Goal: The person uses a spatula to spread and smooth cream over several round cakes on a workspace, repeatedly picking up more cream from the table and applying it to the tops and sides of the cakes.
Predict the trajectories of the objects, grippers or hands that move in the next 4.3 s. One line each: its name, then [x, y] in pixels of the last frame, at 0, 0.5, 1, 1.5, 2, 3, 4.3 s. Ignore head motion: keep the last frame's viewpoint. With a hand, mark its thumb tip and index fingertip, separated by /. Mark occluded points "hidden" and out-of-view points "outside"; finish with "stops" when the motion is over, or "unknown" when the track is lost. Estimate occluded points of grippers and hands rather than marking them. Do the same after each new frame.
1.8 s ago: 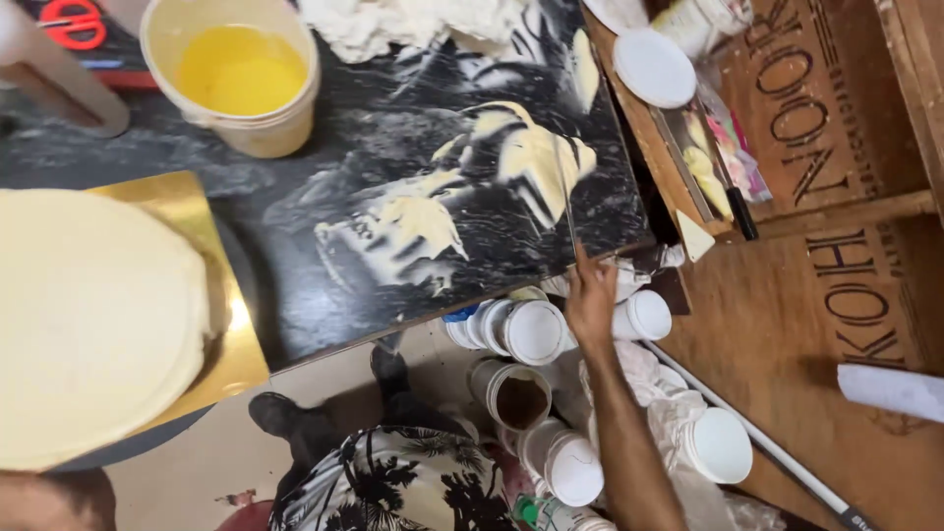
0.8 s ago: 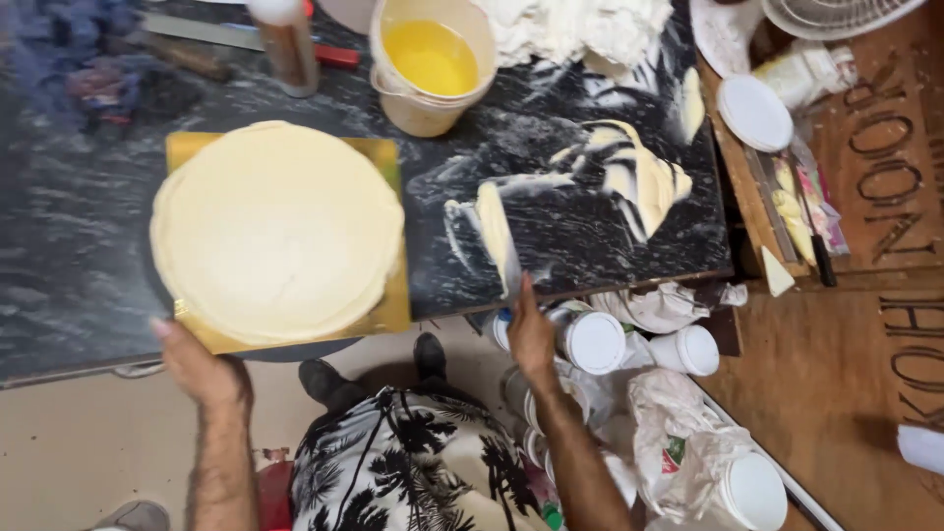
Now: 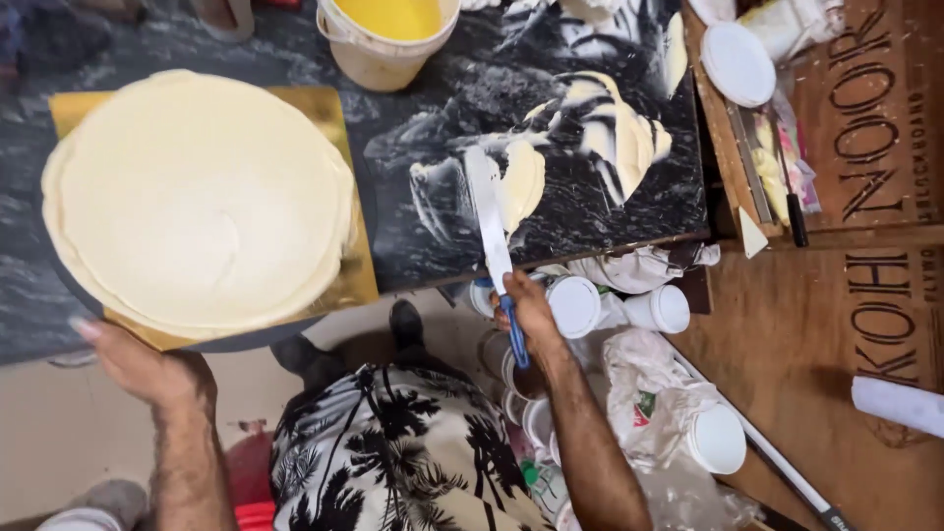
metal spatula with blue handle: [494, 251] [565, 217] [585, 225] [238, 167] [131, 212] [616, 176] [665, 169]
frosted round cake on gold board: [201, 204] [200, 199] [245, 202] [226, 197] [205, 209] [320, 191] [355, 178]
black cake turntable: [251, 339] [272, 324] [279, 334] [202, 212] [201, 200] [373, 306] [376, 293]
left hand: [86, 339]/[124, 287] [128, 342]/[136, 284] [187, 343]/[187, 313] [200, 262]/[217, 247] [173, 236]/[215, 229] [263, 317]/[262, 299] [283, 276]/[299, 261]
right hand: [500, 281]/[490, 281] [593, 266]/[585, 239] [618, 263]/[596, 232] [297, 132]/[235, 137] [89, 192]/[93, 177] [640, 223]/[639, 199] [694, 213]/[670, 186]

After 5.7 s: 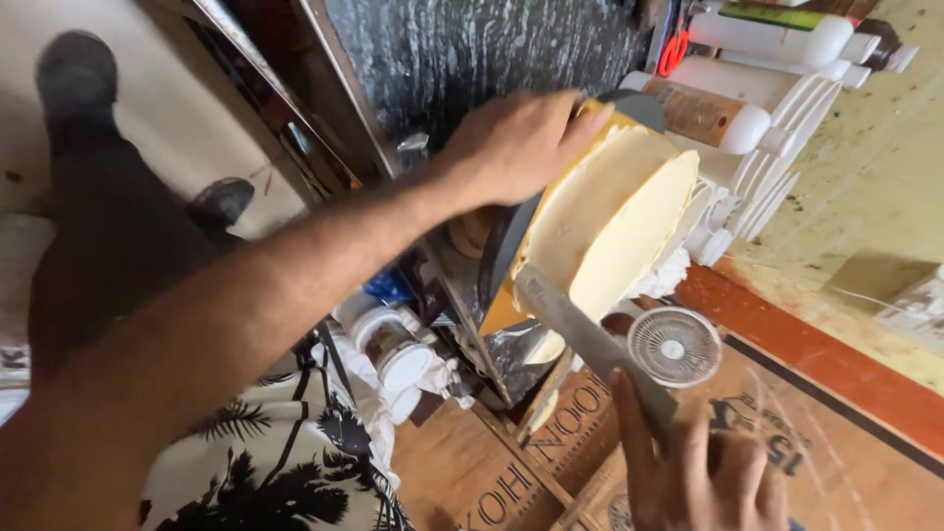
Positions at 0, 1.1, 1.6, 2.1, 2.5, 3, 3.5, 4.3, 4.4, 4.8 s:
metal spatula with blue handle: [605, 354] [514, 340] [504, 333] [503, 339] [544, 326] [522, 304] [600, 250] [610, 234] [609, 239] [707, 41]
frosted round cake on gold board: [608, 229] [588, 181] [596, 172] [585, 173] [622, 224] [564, 179] outside outside stops
black cake turntable: [509, 243] [400, 171] [474, 251] [460, 246] [575, 186] stops
left hand: [604, 105]/[569, 122] [446, 2]/[440, 13] [426, 311]/[429, 258] [414, 335]/[447, 272] [448, 206]/[445, 171] [357, 170]/[364, 147] outside unknown
right hand: [687, 419]/[629, 363] [502, 373]/[528, 342] [495, 364]/[512, 330] [491, 373]/[508, 337] [492, 368]/[525, 347] [486, 350]/[514, 328] [559, 297]/[567, 267] [543, 249]/[567, 250] [542, 249]/[564, 253] [590, 74]/[632, 58]

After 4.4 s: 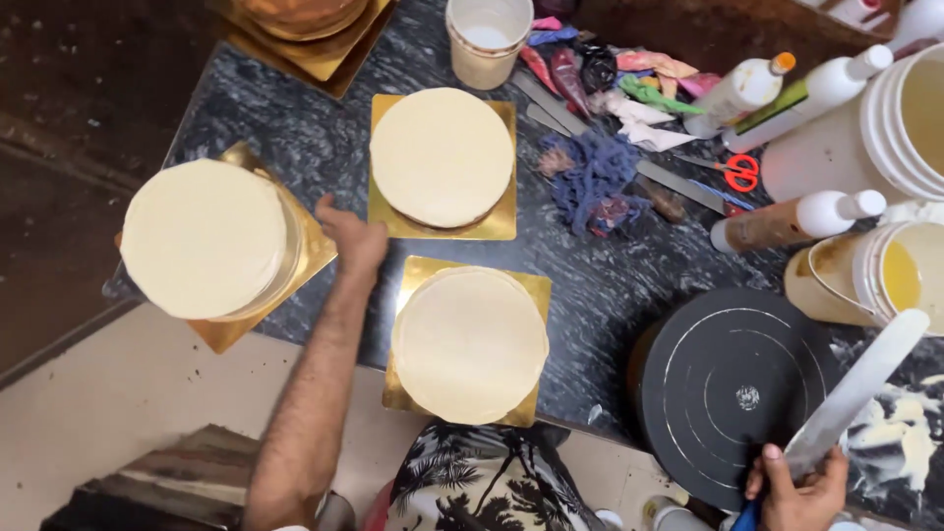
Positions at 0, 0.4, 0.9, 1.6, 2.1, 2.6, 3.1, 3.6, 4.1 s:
metal spatula with blue handle: [841, 409] [713, 280] [526, 198] [648, 186] [815, 467] [810, 527] outside outside outside
cream-topped layer cake on gold board: [443, 159] [433, 141] [429, 135] [431, 139] [461, 216] [575, 428] [598, 401] [584, 375] [573, 363]
left hand: [373, 224]/[326, 195] [375, 206]/[333, 172] [372, 210]/[327, 174] [378, 201]/[379, 177] [395, 325]/[399, 278] [498, 505]/[511, 486] [541, 476]/[545, 435] [552, 486]/[542, 430] [565, 460]/[542, 405]
right hand: [768, 450]/[801, 442] [648, 351]/[673, 320] [525, 245]/[528, 225] [590, 280]/[609, 259] [707, 487]/[740, 473] outside outside outside outside

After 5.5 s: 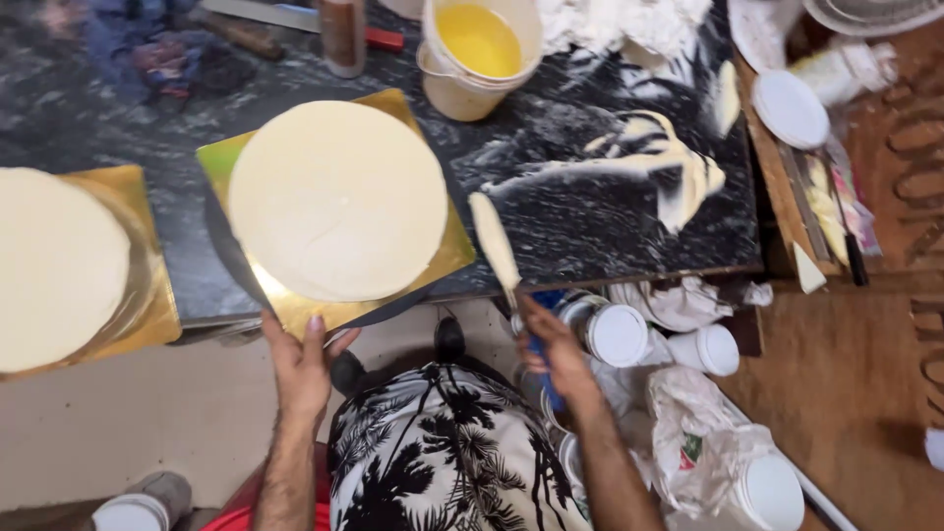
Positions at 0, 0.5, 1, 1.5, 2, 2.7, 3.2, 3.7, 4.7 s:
metal spatula with blue handle: [510, 288] [560, 246] [639, 272] [620, 320] [639, 149] [425, 202] [436, 255] [717, 250] [665, 272]
cream-topped layer cake on gold board: [338, 202] [334, 192] [324, 198] [344, 209] [401, 177] [455, 177] [444, 178] [479, 206] [401, 223]
black cake turntable: [236, 258] [294, 298] [436, 291] [425, 302] [348, 214] [477, 194] [449, 193] [494, 320] [477, 298]
left hand: [314, 315]/[277, 287] [329, 320]/[316, 292] [357, 329]/[320, 293] [349, 326]/[309, 297] [443, 325]/[422, 286] [473, 300]/[446, 271] [450, 298]/[417, 263] [418, 310]/[403, 305] [378, 318]/[367, 302]
right hand: [537, 316]/[530, 300] [545, 294]/[550, 274] [649, 322]/[645, 301] [651, 347]/[637, 327] [722, 159]/[675, 122] [449, 185]/[420, 188] [474, 239]/[442, 234] [772, 303]/[757, 274] [695, 293]/[682, 277]

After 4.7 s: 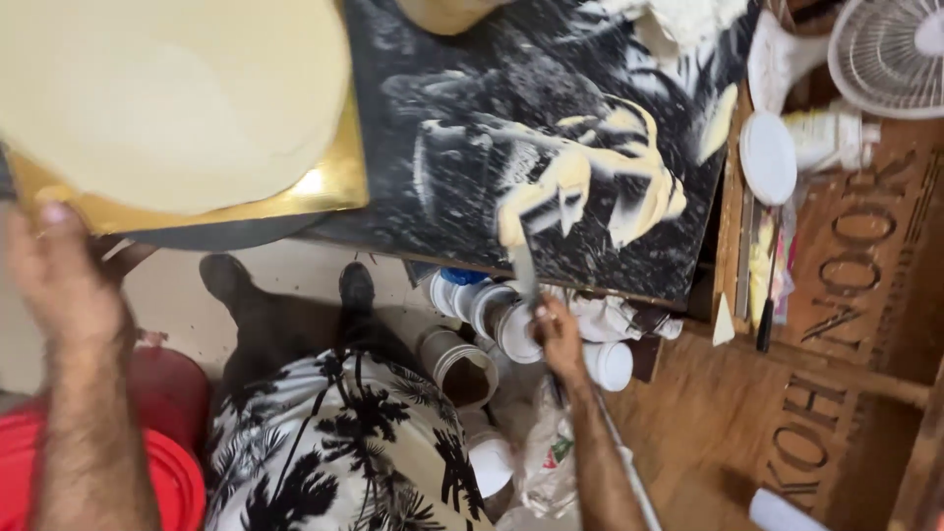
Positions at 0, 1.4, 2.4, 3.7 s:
metal spatula with blue handle: [527, 277] [143, 32] [613, 250] [634, 272]
cream-topped layer cake on gold board: [170, 81] [188, 125] [223, 89] [356, 93]
black cake turntable: [221, 233] [145, 103] [239, 254] [367, 258]
left hand: [61, 205]/[70, 176] [178, 203]/[187, 215] [58, 189]/[73, 172] [271, 241]/[269, 230]
right hand: [544, 310]/[540, 289] [117, 32]/outside [608, 288]/[619, 272] [654, 324]/[646, 290]

